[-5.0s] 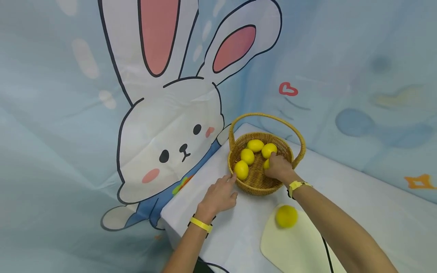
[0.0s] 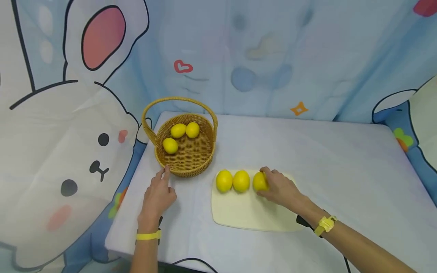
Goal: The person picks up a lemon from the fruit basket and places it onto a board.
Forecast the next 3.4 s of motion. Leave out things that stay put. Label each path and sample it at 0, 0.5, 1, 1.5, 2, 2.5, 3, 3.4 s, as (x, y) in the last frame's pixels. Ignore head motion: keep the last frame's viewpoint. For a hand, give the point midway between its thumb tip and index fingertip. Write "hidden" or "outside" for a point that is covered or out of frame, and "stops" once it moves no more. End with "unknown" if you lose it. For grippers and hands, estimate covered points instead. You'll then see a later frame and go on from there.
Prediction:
right hand: (269, 181) (269, 180) (267, 180) (265, 178) (268, 178) (264, 177) (266, 178) (254, 166)

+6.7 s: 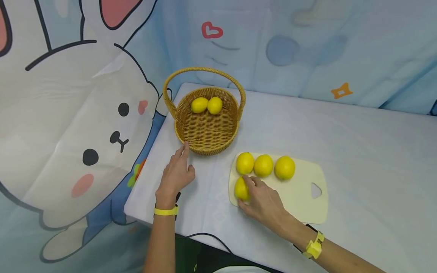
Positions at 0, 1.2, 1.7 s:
right hand: (253, 187) (250, 187) (249, 158)

